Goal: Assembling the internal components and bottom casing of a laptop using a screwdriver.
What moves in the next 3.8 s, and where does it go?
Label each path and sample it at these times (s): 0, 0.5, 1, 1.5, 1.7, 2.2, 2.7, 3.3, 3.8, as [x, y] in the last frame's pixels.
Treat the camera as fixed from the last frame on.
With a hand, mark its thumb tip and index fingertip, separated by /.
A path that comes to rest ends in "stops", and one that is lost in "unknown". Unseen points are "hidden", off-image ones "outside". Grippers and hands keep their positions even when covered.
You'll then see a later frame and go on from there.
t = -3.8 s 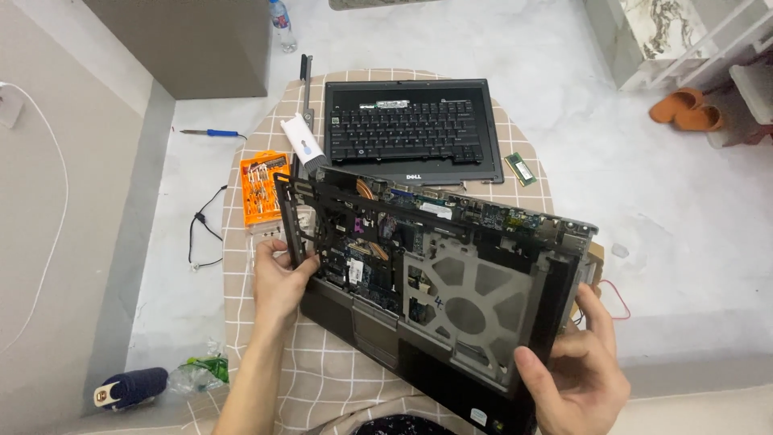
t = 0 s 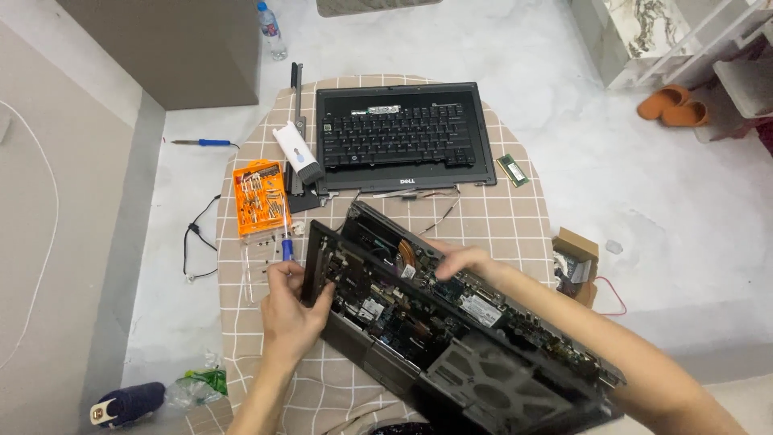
left hand: [326, 289]/[299, 270] [329, 291]/[304, 268] [330, 293]/[310, 263] [333, 298]/[314, 267] [332, 301]/[314, 269] [333, 290]/[309, 269] [332, 296]/[313, 272] [347, 291]/[326, 255] [346, 294]/[329, 259]
right hand: [446, 266]/[407, 239] [456, 287]/[397, 251] [448, 277]/[420, 253] [447, 282]/[444, 273] [450, 278]/[411, 247] [430, 258]/[404, 231] [428, 265]/[403, 239] [478, 250]/[447, 242] [554, 369]/[547, 334]

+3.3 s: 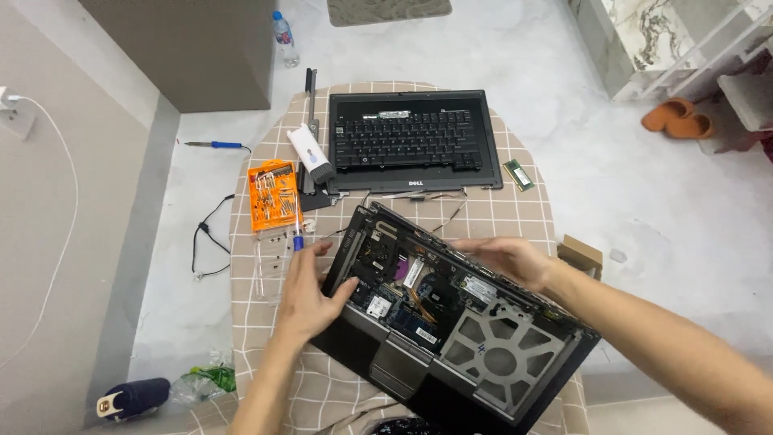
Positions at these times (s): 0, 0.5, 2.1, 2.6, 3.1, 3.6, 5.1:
open laptop base with palm rest frame: [447, 324] [438, 324] [435, 286] [435, 286] [435, 286] [431, 290] [451, 283]
left hand: [354, 281]/[335, 245] [353, 283]/[337, 249] [329, 252]/[335, 223] [311, 269]/[317, 252] [289, 291]/[298, 276] [286, 300]/[279, 293] [333, 319]/[329, 279]
right hand: [481, 245]/[451, 237] [553, 360]/[546, 328] unknown

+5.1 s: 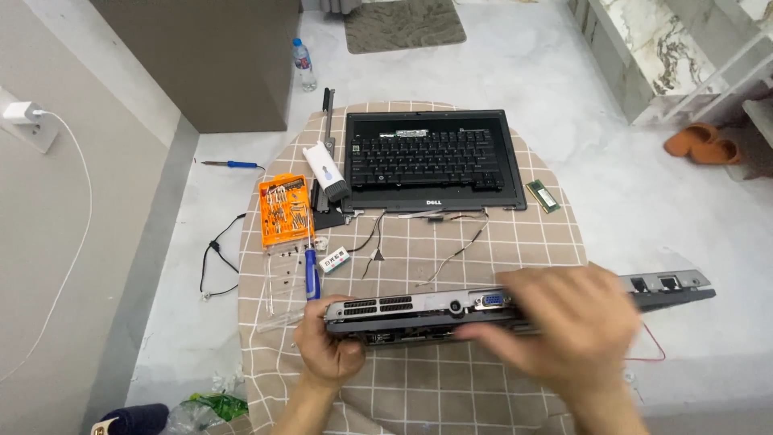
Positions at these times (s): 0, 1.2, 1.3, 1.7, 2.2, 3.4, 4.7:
open laptop base with palm rest frame: [483, 308] [481, 301] [482, 302] [466, 310] [466, 306] [459, 312] [462, 329]
left hand: [355, 346]/[349, 301] [332, 328]/[347, 298] [331, 333]/[347, 301] [329, 338]/[353, 301] [361, 326]/[329, 295] [346, 281]/[343, 261] [354, 282]/[334, 259]
right hand: [462, 319]/[505, 286] [677, 299]/[618, 273] [642, 299]/[663, 253] [523, 305]/[553, 275] [553, 297]/[590, 248] [570, 264]/[563, 288] [592, 250]/[571, 262]

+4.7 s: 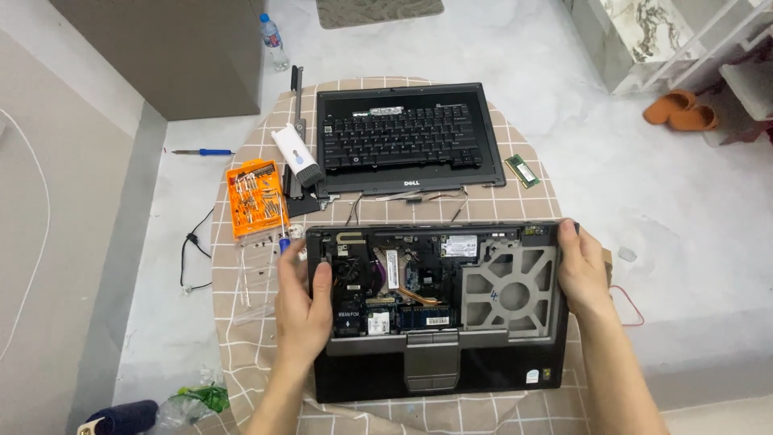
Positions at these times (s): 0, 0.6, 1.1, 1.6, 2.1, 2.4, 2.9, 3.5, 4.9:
left hand: [323, 268]/[302, 246] [429, 300]/[425, 274] [410, 270]/[423, 270] [404, 279]/[402, 255] [385, 284]/[389, 266] [378, 277]/[385, 268] [369, 273]/[382, 272] [365, 270]/[374, 265] [387, 283]/[374, 273]
right hand: [567, 224]/[547, 237] [561, 225]/[542, 241] [525, 224]/[521, 242] [508, 248]/[533, 244] [422, 264]/[404, 253] [411, 260]/[402, 254] [408, 259]/[400, 263] [410, 269]/[406, 265] [409, 266]/[408, 263]

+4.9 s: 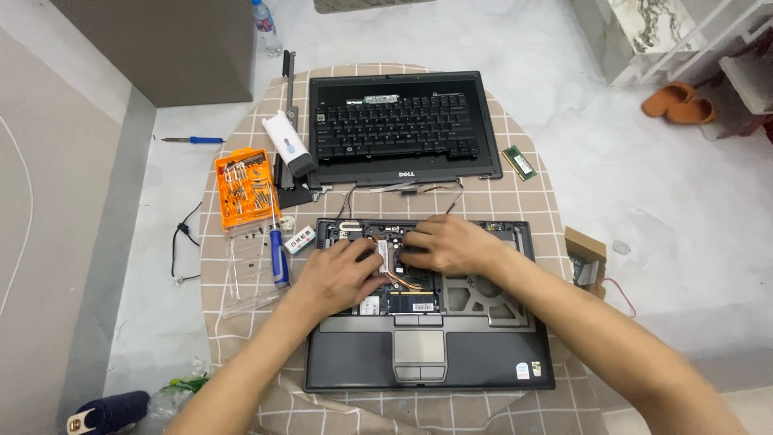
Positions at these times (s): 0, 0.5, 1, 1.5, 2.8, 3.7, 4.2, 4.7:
left hand: [383, 277]/[370, 267] [386, 276]/[391, 267] [389, 277]/[398, 264] [393, 280]/[392, 259] [390, 264]/[384, 259] [388, 245]/[398, 237] [381, 260]/[390, 250] [383, 256]/[389, 243]
right hand: [407, 260]/[405, 257] [417, 258]/[414, 255] [429, 284]/[414, 260] [417, 279]/[417, 261] [419, 277]/[421, 265] [415, 283]/[411, 259] [420, 288]/[408, 259] [428, 316]/[419, 278]

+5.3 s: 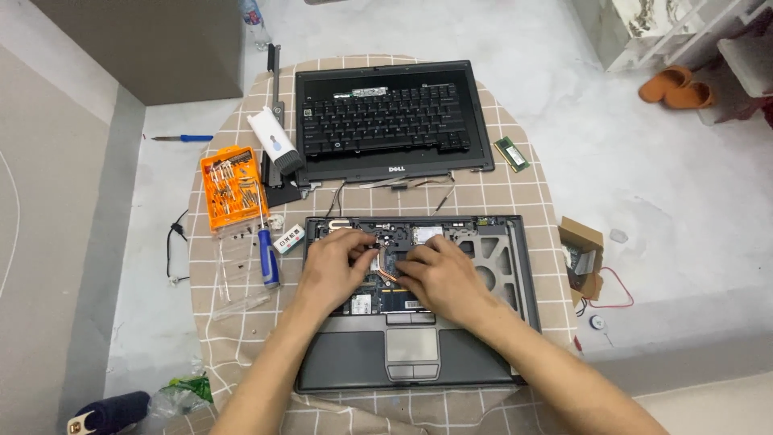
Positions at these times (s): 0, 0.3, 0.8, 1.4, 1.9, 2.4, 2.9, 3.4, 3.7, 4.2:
left hand: [370, 255]/[373, 243] [371, 254]/[376, 243] [372, 258]/[377, 248] [372, 257]/[377, 248] [371, 257]/[376, 247] [371, 257]/[377, 247] [371, 260]/[376, 248] [372, 264]/[374, 246] [376, 268]/[377, 247] [387, 261]/[388, 237]
right hand: [402, 280]/[402, 269] [405, 276]/[401, 271] [400, 276]/[406, 271] [404, 276]/[406, 268] [408, 280]/[407, 273] [414, 282]/[408, 270] [412, 292]/[404, 282] [407, 270]/[406, 265] [407, 256]/[407, 243] [407, 251]/[411, 251]

